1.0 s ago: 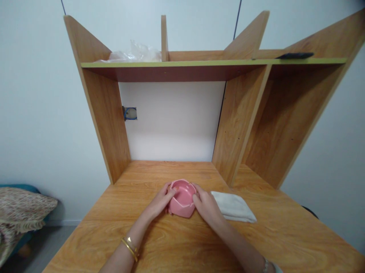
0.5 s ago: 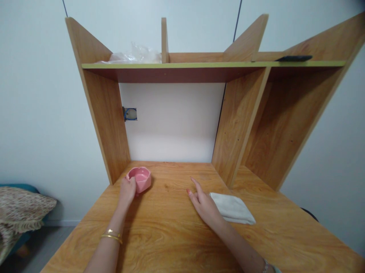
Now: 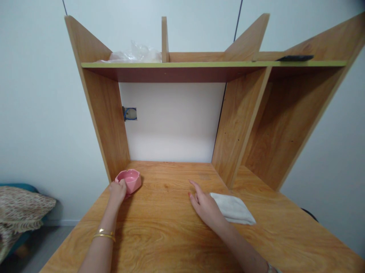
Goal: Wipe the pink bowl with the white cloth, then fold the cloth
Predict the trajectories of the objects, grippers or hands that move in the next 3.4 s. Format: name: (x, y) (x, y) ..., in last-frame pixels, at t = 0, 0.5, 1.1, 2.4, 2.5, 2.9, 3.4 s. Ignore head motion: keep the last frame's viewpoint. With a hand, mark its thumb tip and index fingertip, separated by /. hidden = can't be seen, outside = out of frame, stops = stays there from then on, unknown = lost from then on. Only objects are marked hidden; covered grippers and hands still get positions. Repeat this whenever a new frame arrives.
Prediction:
white cloth: (233, 209) (229, 207) (226, 208) (131, 205) (125, 205) (122, 202) (119, 202)
left hand: (120, 181)/(124, 184) (122, 181)/(120, 182) (158, 185)/(160, 186) unknown
right hand: (191, 194)/(190, 182) (208, 208)/(206, 198) (212, 202)/(206, 200) (179, 207)/(182, 195) (179, 207)/(182, 195) (180, 209)/(181, 201) (185, 205)/(188, 191)

